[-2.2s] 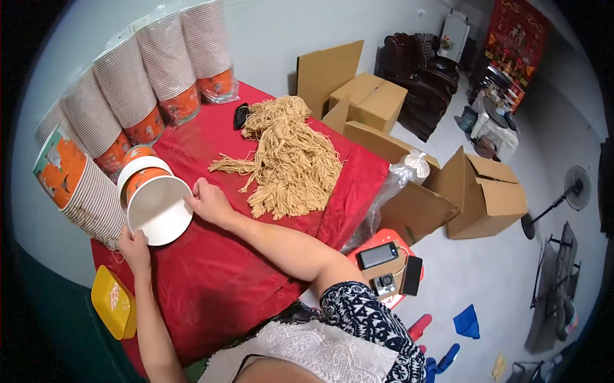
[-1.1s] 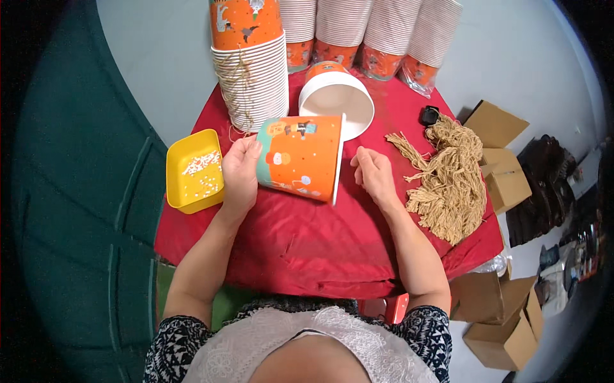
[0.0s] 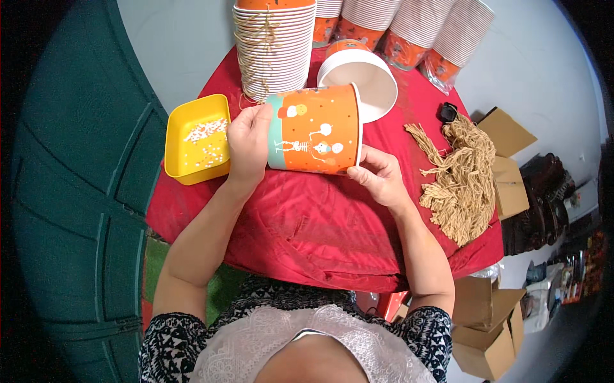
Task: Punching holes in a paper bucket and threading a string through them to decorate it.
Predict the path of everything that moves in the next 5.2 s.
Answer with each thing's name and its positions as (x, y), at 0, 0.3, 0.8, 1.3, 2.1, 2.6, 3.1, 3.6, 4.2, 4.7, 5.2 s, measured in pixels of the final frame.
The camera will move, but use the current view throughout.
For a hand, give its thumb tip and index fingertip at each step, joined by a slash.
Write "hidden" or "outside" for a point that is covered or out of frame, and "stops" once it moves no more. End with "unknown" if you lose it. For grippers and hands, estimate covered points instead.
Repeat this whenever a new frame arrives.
orange paper bucket with teal band: (315, 129) (316, 130) (317, 129) (317, 129) (328, 126) (325, 124) stops
left hand: (265, 105)/(275, 111) (268, 110)/(276, 115) (275, 113)/(271, 130) (275, 114)/(273, 124) (288, 123)/(278, 115) (327, 167)/(325, 161) (327, 169)/(327, 164) (327, 172)/(324, 164) (324, 172)/(324, 164) stops
right hand: (346, 172)/(346, 169) (354, 163)/(352, 159) (375, 151)/(359, 154) (350, 165)/(349, 162) (355, 156)/(357, 153) (347, 164)/(351, 159) (339, 173)/(345, 169) (336, 176)/(341, 172) stops

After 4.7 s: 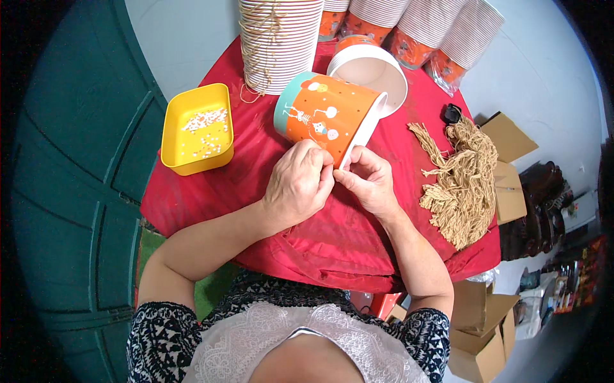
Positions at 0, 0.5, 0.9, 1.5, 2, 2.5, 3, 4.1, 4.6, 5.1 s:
orange paper bucket with teal band: (330, 115) (331, 114) (332, 114) (333, 116) (301, 130) (310, 127) (311, 124) (326, 121) (330, 115) (331, 115)
left hand: (326, 167)/(325, 160) (324, 164)/(324, 158) (317, 150)/(314, 146) (185, 121)/(187, 113) (278, 79)/(255, 81) (276, 79)/(273, 79) (271, 92)/(269, 88) (328, 151)/(332, 146) stops
right hand: (336, 173)/(342, 171) (333, 172)/(340, 170) (340, 172)/(347, 169) (332, 168)/(339, 165) (343, 171)/(341, 166) (360, 149)/(350, 157) (342, 175)/(349, 175) (345, 168)/(346, 163) (343, 163)/(349, 153) (342, 164)/(350, 153)

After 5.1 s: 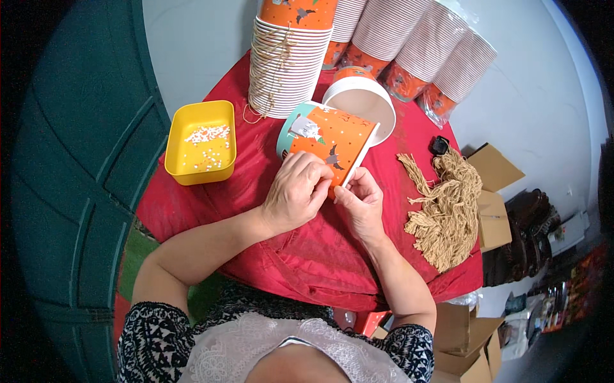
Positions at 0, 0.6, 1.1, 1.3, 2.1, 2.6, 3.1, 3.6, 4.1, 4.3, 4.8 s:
left hand: (324, 180)/(326, 176) (324, 183)/(324, 177) (321, 182)/(321, 176) (322, 182)/(321, 177) (318, 183)/(320, 176) (294, 141)/(295, 141) (206, 121)/(202, 121) (225, 140)/(217, 142) (243, 213)/(239, 215) stops
right hand: (335, 189)/(342, 180) (329, 190)/(339, 186) (325, 192)/(336, 188) (325, 194)/(336, 188) (325, 192)/(334, 187) (350, 181)/(347, 181) (343, 172)/(340, 175) (359, 172)/(356, 172) (447, 219)/(448, 216) (446, 216)/(448, 213) (445, 209)/(446, 208)

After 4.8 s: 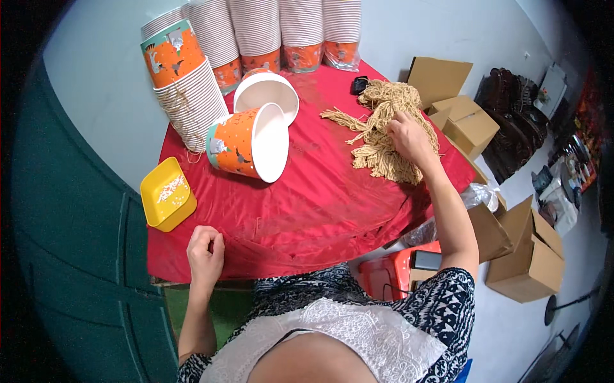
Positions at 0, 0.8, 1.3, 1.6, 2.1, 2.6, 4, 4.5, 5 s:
orange paper bucket with teal band: (248, 143) (248, 143) (248, 143) (248, 143) (248, 143) (248, 143) (251, 182) stops
piece of tan string: hidden (383, 149) (320, 174) (322, 178) (325, 204) (330, 207) (337, 191) stops
left hand: (218, 236)/(216, 239) (220, 235)/(217, 239) (234, 206)/(239, 219) (261, 190)/(264, 216) (266, 213)/(263, 226) (263, 218)/(261, 216) (251, 182)/(254, 182) (264, 194)/(271, 188) (271, 201)/(280, 196)
right hand: (391, 131)/(392, 130) (378, 147)/(378, 146) (282, 194)/(284, 193) (280, 200)/(282, 199) (273, 217)/(279, 220) (284, 225)/(289, 230) (291, 204)/(299, 213) (287, 202)/(295, 211) (283, 199)/(287, 206)

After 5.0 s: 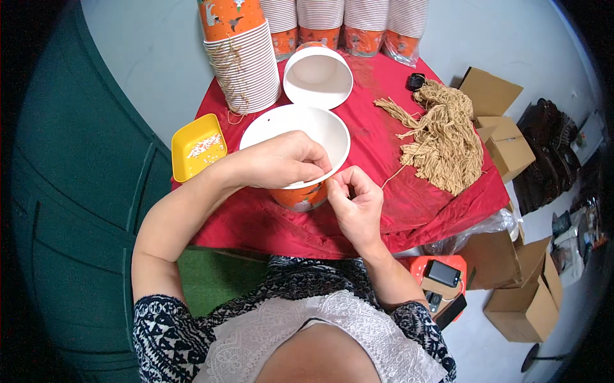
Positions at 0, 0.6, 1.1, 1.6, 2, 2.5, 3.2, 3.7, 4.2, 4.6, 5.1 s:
orange paper bucket with teal band: (296, 156) (294, 156) (272, 122) (268, 122) (275, 130) (282, 130) stops
piece of tan string: (385, 184) (372, 179) (360, 171) (350, 164) (351, 170) (371, 164) (364, 164) (346, 208) (346, 208) (346, 207) (344, 203)
left hand: (319, 180)/(327, 176) (313, 167)/(309, 173) (299, 149)/(294, 152) (298, 144)/(298, 148) (308, 149)/(304, 155) (306, 153)/(307, 158) (313, 157)/(312, 158) (309, 159)/(308, 158) (309, 161)/(308, 159) (309, 161)/(306, 159) (305, 158)/(303, 157)
right hand: (330, 180)/(333, 188) (349, 146)/(346, 186) (316, 133)/(324, 152) (304, 135)/(305, 147) (308, 143)/(309, 154) (319, 176)/(321, 179) (318, 164)/(321, 167) (323, 148)/(322, 146) (320, 155)/(315, 150) (318, 156)/(319, 155) (314, 159)/(314, 164)

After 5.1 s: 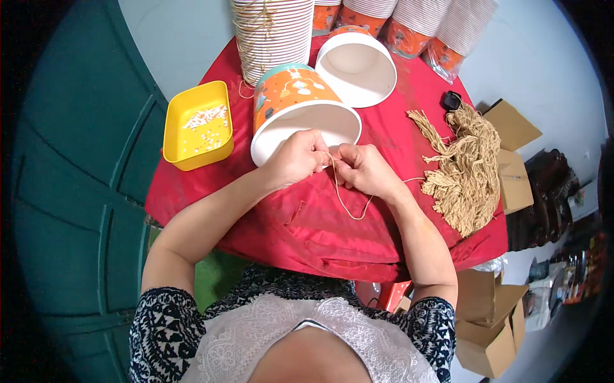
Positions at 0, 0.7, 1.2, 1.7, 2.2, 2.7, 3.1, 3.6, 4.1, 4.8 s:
right hand: (336, 164)/(334, 169) (329, 165)/(331, 168) (337, 164)/(335, 155) (331, 165)/(334, 160) (331, 164)/(333, 159) (328, 162)/(333, 157) (330, 162)/(332, 158) (330, 161)/(331, 157) (331, 165)/(341, 170) (331, 156)/(330, 156)

